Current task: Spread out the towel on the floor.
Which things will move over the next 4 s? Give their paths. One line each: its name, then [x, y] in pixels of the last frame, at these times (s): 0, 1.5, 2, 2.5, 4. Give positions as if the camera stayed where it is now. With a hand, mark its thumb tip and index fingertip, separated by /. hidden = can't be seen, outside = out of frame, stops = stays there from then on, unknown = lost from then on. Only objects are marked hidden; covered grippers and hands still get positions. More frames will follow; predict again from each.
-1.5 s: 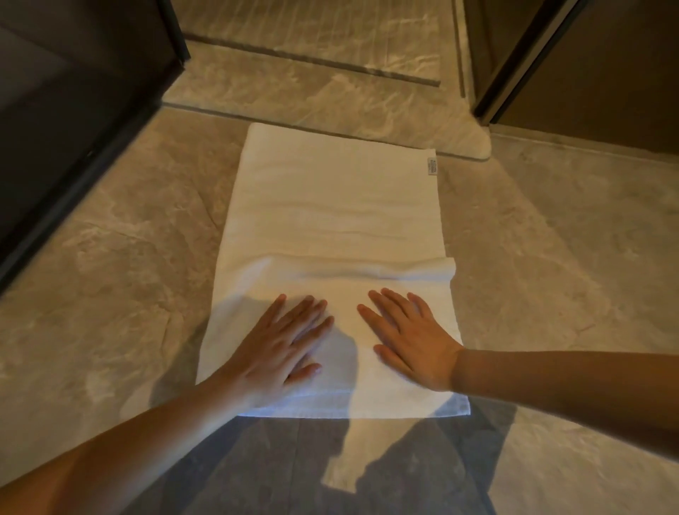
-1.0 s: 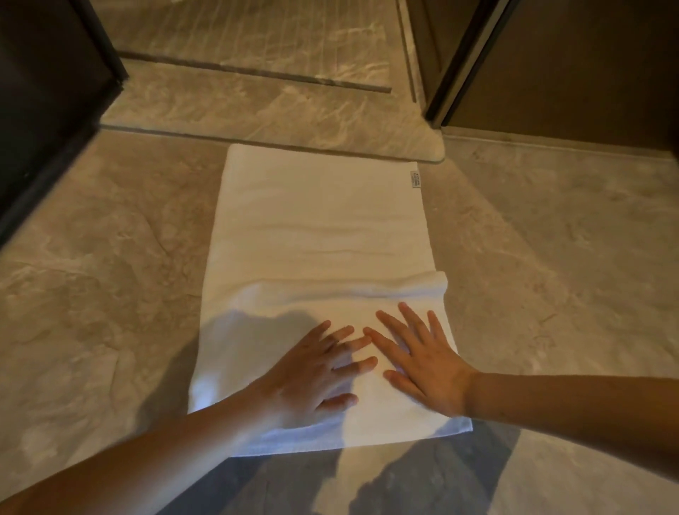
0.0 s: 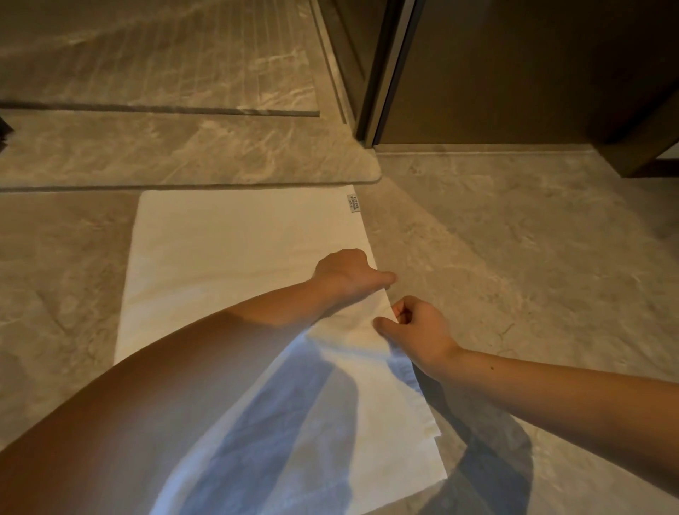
white towel: [265, 350] [271, 360] [258, 372] [204, 409] [154, 379]
left hand: [395, 280]/[366, 285] [370, 287]/[376, 255] [331, 279]/[339, 256] [213, 266]/[229, 222] outside
right hand: [375, 320]/[396, 322] [375, 340]/[382, 335] [355, 352]/[341, 321] [233, 401]/[196, 324] outside

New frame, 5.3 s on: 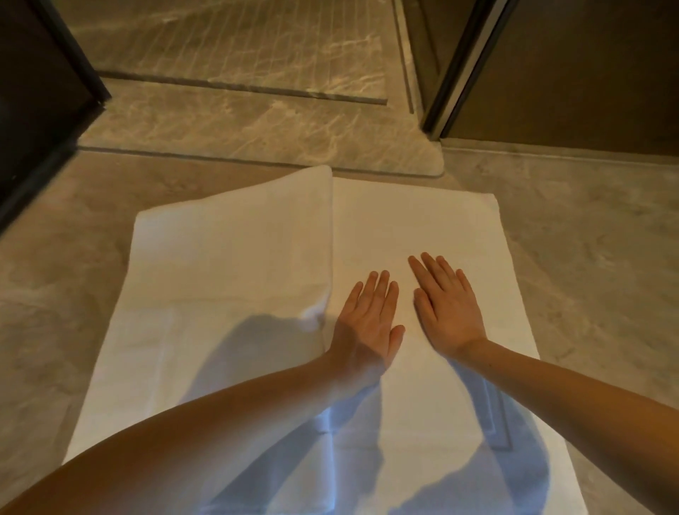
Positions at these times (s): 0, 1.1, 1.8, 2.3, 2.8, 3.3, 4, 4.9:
white towel: [327, 340] [363, 338] [365, 323] [362, 314] [360, 310] [362, 305] [354, 309] [358, 316]
left hand: [399, 321]/[391, 282] [246, 274]/[238, 240] [187, 204]/[187, 221] [191, 217]/[177, 204] [186, 214]/[181, 199] [178, 229]/[189, 198] [182, 228]/[181, 184] [178, 243]/[174, 200]
right hand: [421, 289]/[415, 259] [290, 259]/[290, 225] [277, 271]/[278, 238] [277, 270]/[279, 238] [277, 269]/[279, 239] [277, 270]/[278, 240] [270, 263]/[267, 234] [368, 249]/[364, 221]

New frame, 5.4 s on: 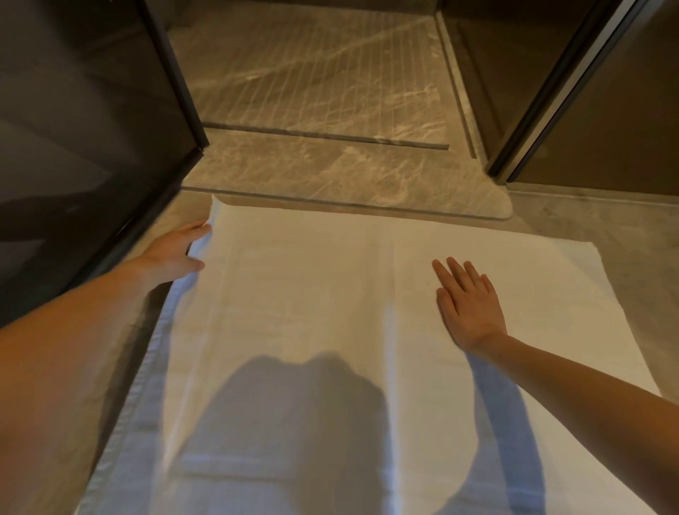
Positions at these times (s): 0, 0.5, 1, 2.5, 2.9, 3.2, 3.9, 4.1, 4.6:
white towel: [390, 350] [389, 358] [389, 353] [383, 337] stops
left hand: [200, 266]/[207, 226] [295, 309]/[291, 272] [279, 337]/[276, 298] [235, 243]/[230, 217] [280, 241]/[281, 213] [283, 246]/[280, 218] [272, 277]/[274, 245] [286, 306]/[284, 274] [213, 312]/[207, 279]
right hand: [444, 288]/[438, 262] [414, 304]/[409, 275] [394, 331]/[392, 298] [306, 254]/[306, 228] [306, 254]/[306, 227] [344, 249]/[348, 223] [363, 259]/[371, 233] [298, 298]/[301, 270] [413, 317]/[419, 287]

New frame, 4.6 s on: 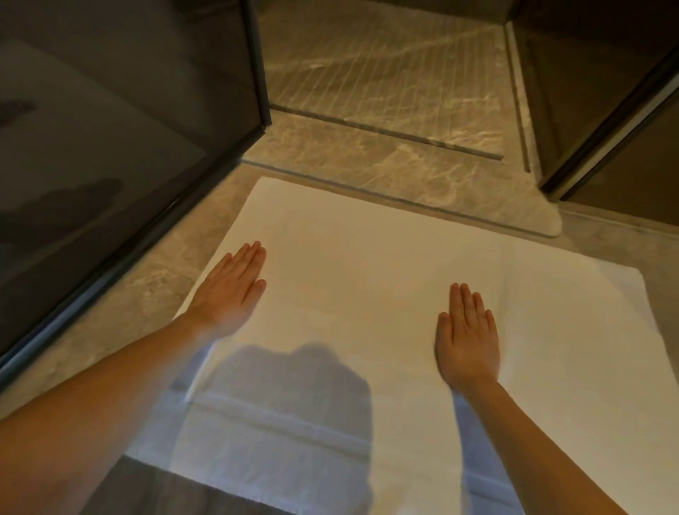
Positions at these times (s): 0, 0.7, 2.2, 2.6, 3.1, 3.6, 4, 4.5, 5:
left hand: [260, 278]/[257, 247] [278, 347]/[283, 308] [232, 378]/[229, 330] [423, 297]/[432, 258] [449, 271]/[460, 244] [457, 271]/[461, 248] [458, 270]/[462, 244] [424, 317]/[425, 283] [425, 317]/[424, 283]
right hand: [448, 315]/[458, 288] [333, 349]/[344, 313] [420, 398]/[435, 358] [463, 301]/[481, 271] [463, 245]/[472, 228] [593, 292]/[604, 274] [573, 277]/[590, 264] [460, 318]/[469, 289] [649, 391]/[668, 371]

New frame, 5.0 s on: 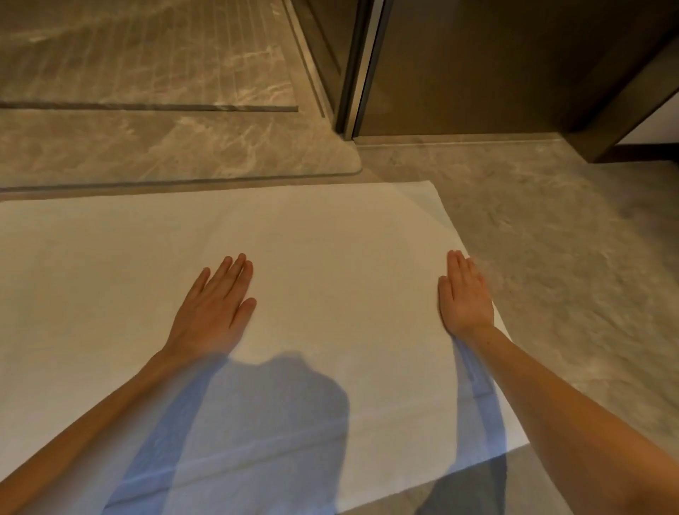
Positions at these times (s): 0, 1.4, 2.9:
left hand: [249, 297]/[243, 262] [306, 418]/[302, 370] [225, 396]/[226, 351]
right hand: [449, 276]/[457, 254] [324, 390]/[328, 347] [276, 373]/[268, 337]

